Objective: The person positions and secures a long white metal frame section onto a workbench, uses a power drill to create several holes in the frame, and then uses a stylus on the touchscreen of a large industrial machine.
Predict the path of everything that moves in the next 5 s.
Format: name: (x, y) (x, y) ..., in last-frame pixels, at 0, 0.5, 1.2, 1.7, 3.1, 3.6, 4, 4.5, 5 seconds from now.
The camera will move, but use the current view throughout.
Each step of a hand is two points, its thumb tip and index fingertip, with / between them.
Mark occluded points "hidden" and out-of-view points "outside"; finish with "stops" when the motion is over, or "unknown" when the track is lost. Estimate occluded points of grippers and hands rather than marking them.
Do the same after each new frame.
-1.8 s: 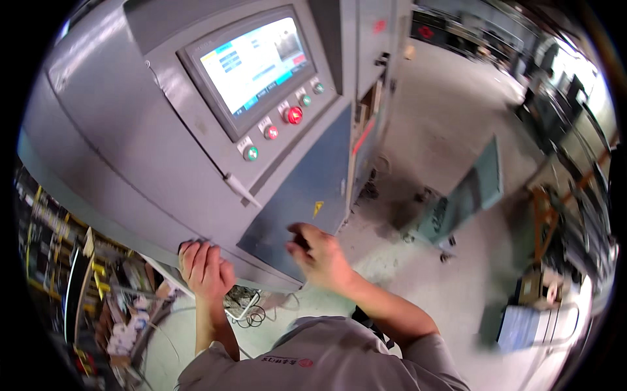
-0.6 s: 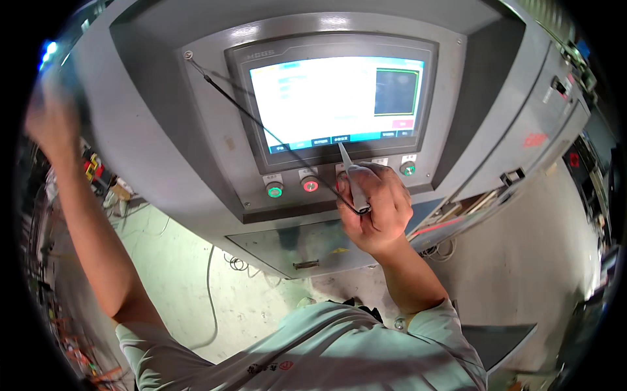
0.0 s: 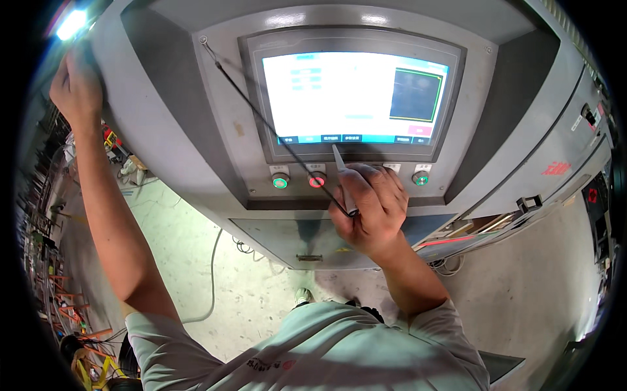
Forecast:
gray tethered stylus: (345, 181) (339, 182) (349, 120) (351, 118) (343, 135) (350, 148) (388, 160) (398, 163) (376, 160)
right hand: (341, 191)/(347, 173) (336, 197)/(342, 177) (341, 139)/(350, 111) (345, 134)/(353, 109) (333, 151)/(345, 128) (342, 161)/(354, 141) (379, 168)/(393, 153) (390, 171)/(403, 154) (369, 169)/(377, 153)

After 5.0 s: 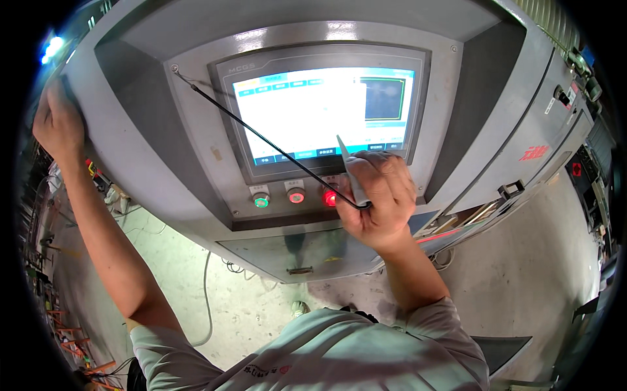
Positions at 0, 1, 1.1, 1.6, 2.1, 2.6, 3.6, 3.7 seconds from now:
gray tethered stylus: (352, 172) (397, 175) (395, 173) (358, 183) (364, 178) (344, 183) (286, 198) (283, 199)
right hand: (346, 181)/(352, 164) (387, 180)/(400, 165) (387, 179)/(398, 164) (350, 189)/(360, 171) (354, 187)/(363, 170) (338, 190)/(345, 172) (291, 209)/(284, 193) (288, 210)/(279, 194)

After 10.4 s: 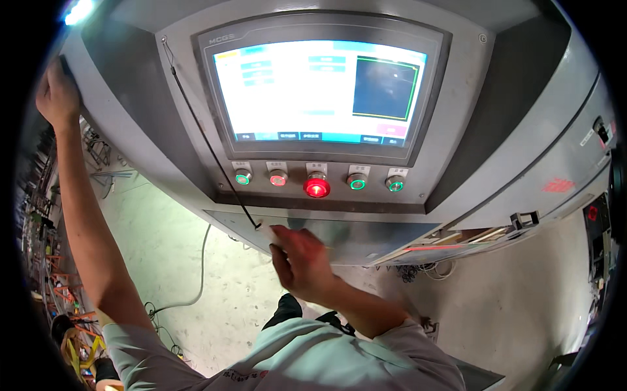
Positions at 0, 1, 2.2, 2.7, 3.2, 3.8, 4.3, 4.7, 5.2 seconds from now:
right hand: (271, 249)/(271, 232) (242, 225)/(238, 237) unknown

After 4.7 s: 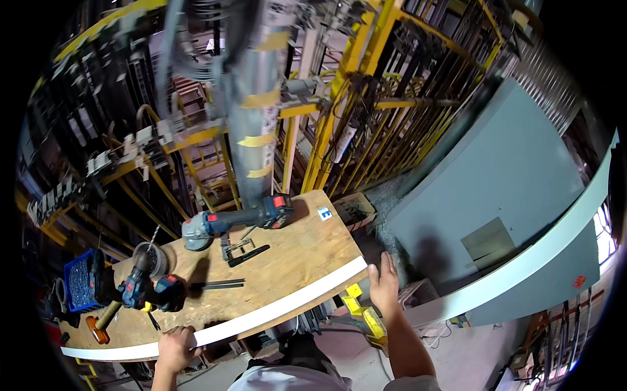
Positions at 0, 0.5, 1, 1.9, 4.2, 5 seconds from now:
long white metal frame section: (216, 333) (221, 338) (220, 335) (197, 348) (205, 343) (205, 343)
blue cordless drill with black chuck: (51, 304) (51, 304) (51, 304) (51, 304) hidden (353, 209)
left hand: (201, 351)/(192, 335) (179, 361)/(172, 345) (181, 363)/(171, 345) (206, 357)/(192, 344) unknown
right hand: (366, 270)/(379, 255) (339, 279)/(351, 262) (338, 280)/(352, 263) (357, 273)/(361, 262) outside/(175, 385) (340, 229)/(339, 219)

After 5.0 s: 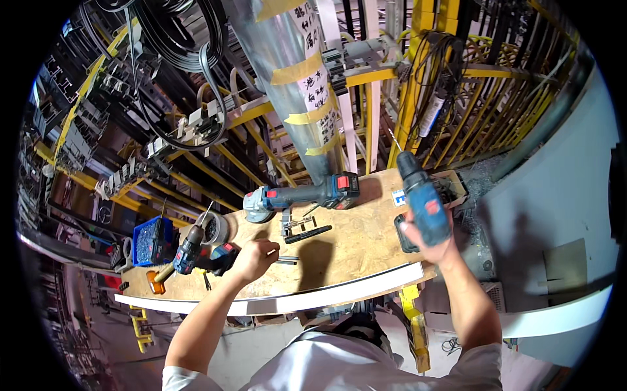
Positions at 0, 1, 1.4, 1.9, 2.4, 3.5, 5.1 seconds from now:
long white metal frame section: (247, 307) (247, 307) (247, 307) (247, 307) (247, 307) (247, 307) (271, 305)
blue cordless drill with black chuck: (423, 205) (394, 207) stops
thin black strip: (278, 258) (287, 243) (326, 273) (342, 305) (343, 301) (342, 299) (353, 298)
left hand: (278, 256)/(280, 248) (267, 231)/(272, 232) (295, 272)/(301, 279) (313, 316)/(310, 305) (317, 314)/(314, 300) (309, 312)/(311, 301) (354, 301)/(354, 290)
right hand: (403, 226)/(406, 214) (441, 229)/(448, 205) (354, 300)/(354, 290) (371, 303)/(368, 295) (373, 299)/(370, 290) (378, 296)/(377, 290) (425, 274)/(429, 260)

